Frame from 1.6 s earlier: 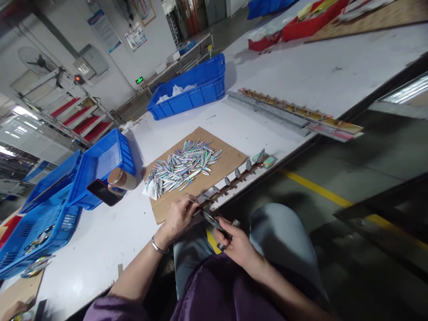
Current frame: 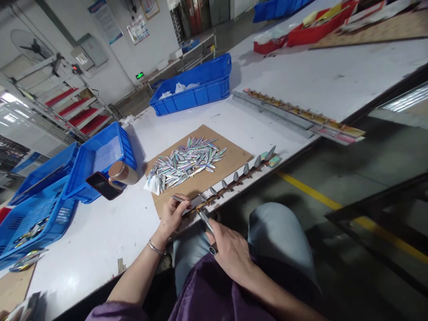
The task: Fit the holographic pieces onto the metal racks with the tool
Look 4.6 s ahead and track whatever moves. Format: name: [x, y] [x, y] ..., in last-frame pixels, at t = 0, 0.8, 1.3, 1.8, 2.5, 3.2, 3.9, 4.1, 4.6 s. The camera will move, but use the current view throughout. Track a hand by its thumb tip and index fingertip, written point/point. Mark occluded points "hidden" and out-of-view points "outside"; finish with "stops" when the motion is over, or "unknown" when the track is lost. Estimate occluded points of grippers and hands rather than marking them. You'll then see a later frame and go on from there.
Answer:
metal T-handle wrench: [208, 225] [212, 221] [210, 227] [207, 220] [213, 224] [206, 237] [204, 234] [205, 235] [202, 235]
holographic fish-shaped piece: [179, 199] [191, 203] [192, 203] stops
holographic fish-shaped piece: hidden hidden hidden hidden [200, 163] [163, 201] [182, 210] stops
left hand: [188, 202]/[188, 202] [199, 207]/[197, 208] [199, 207]/[199, 209] [201, 209]/[199, 209] [197, 168]/[200, 170] [173, 206]/[172, 208] [187, 216]/[188, 217] stops
right hand: [211, 233]/[207, 224] [213, 230]/[212, 223] [217, 219]/[205, 231] [219, 230]/[209, 222] [209, 224]/[209, 225] [204, 239]/[203, 235] [202, 232]/[200, 233] [206, 229]/[203, 234] [206, 226]/[198, 238]

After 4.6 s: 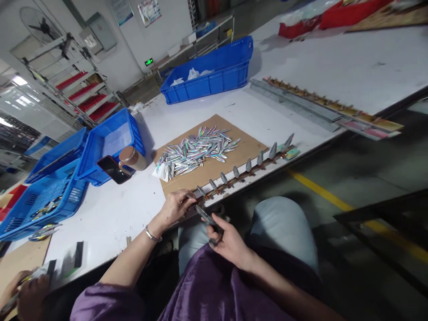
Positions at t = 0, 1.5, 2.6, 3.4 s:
metal T-handle wrench: [209, 220] [210, 223] [199, 228] [199, 223]
holographic fish-shaped piece: hidden [165, 185] [175, 201] [180, 205]
left hand: [196, 200]/[195, 202] [166, 184]/[173, 185] [180, 205]/[181, 206] [185, 208]/[184, 208]
right hand: [213, 212]/[204, 223] [205, 224]/[206, 224] [199, 223]/[202, 228] [200, 229]/[199, 224]

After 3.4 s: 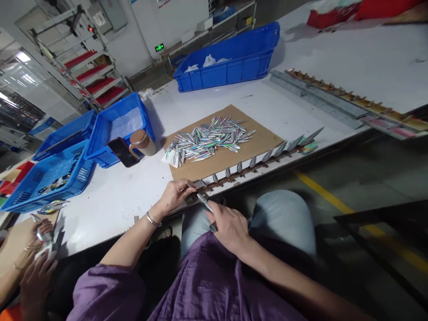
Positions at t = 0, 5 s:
metal T-handle wrench: [207, 207] [359, 112]
gray metal rack with green ends: [328, 96] [303, 83]
left hand: [196, 190]/[194, 191] [205, 167]/[203, 152]
right hand: [208, 212]/[207, 208] [329, 110]/[318, 113]

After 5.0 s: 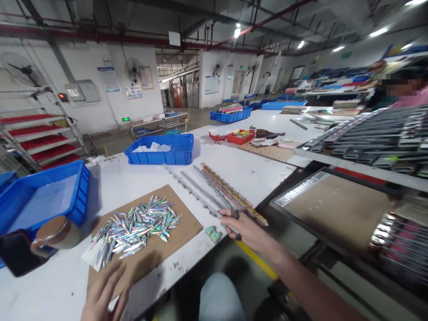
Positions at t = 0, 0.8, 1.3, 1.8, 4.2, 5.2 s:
metal T-handle wrench: [233, 223] [263, 213] [231, 187] [221, 190] [209, 311] [212, 303]
gray metal rack with green ends: [199, 199] [163, 272] [167, 277] [172, 282] [175, 277] [175, 277]
yellow and pink metal rack: [234, 193] [231, 189] [217, 179] [208, 183] [216, 195] [216, 195]
pink metal rack: [226, 194] [225, 192] [214, 182] [205, 186] [213, 201] [213, 201]
left hand: [127, 283]/[127, 262] [151, 283]/[156, 272] unknown
right hand: [218, 220]/[216, 217] [261, 206]/[261, 201] [225, 191]/[228, 188] [212, 194]/[220, 191] [207, 303]/[205, 298] unknown

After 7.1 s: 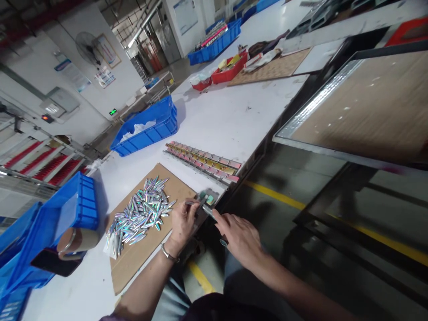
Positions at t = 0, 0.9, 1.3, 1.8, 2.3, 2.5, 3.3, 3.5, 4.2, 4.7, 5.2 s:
metal T-handle wrench: [213, 216] [212, 213] [218, 223] [216, 217] [230, 229] [226, 239] [209, 233] [215, 233] [211, 231] [212, 232] [206, 225]
holographic fish-shaped piece: hidden hidden hidden hidden hidden hidden [175, 209] [182, 210] [190, 214] stops
left hand: [196, 203]/[198, 204] [200, 203]/[201, 205] [201, 205]/[202, 204] [203, 206]/[204, 206] [167, 197]/[165, 194] [164, 197]/[164, 192] [182, 210]/[183, 208] [187, 212]/[190, 213] [194, 216]/[196, 216] stops
right hand: [223, 224]/[213, 212] [228, 223]/[215, 213] [221, 215]/[214, 225] [221, 223]/[217, 217] [225, 229]/[226, 228] [220, 238]/[221, 237] [210, 237]/[206, 230] [218, 227]/[212, 233] [215, 224]/[205, 233] [214, 223]/[205, 234] [227, 236]/[210, 227]

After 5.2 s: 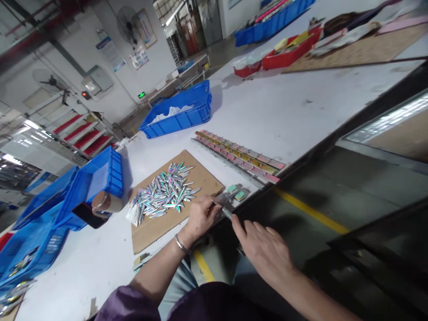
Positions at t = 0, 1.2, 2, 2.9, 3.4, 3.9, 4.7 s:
metal T-handle wrench: [229, 216] [235, 241] [229, 235] [227, 232] [221, 224] [228, 233] [222, 247]
holographic fish-shaped piece: hidden [169, 179] [201, 208] [205, 207] stops
left hand: [221, 206]/[222, 206] [177, 187]/[177, 184] [209, 210]/[209, 212] [209, 210]/[210, 211] [209, 211]/[211, 212] [212, 214]/[214, 216] [177, 195]/[175, 199]
right hand: [252, 232]/[233, 219] [235, 236]/[234, 240] [227, 236]/[225, 228] [225, 227]/[219, 229] [237, 236]/[227, 225] [229, 224]/[227, 235] [221, 244]/[220, 246]

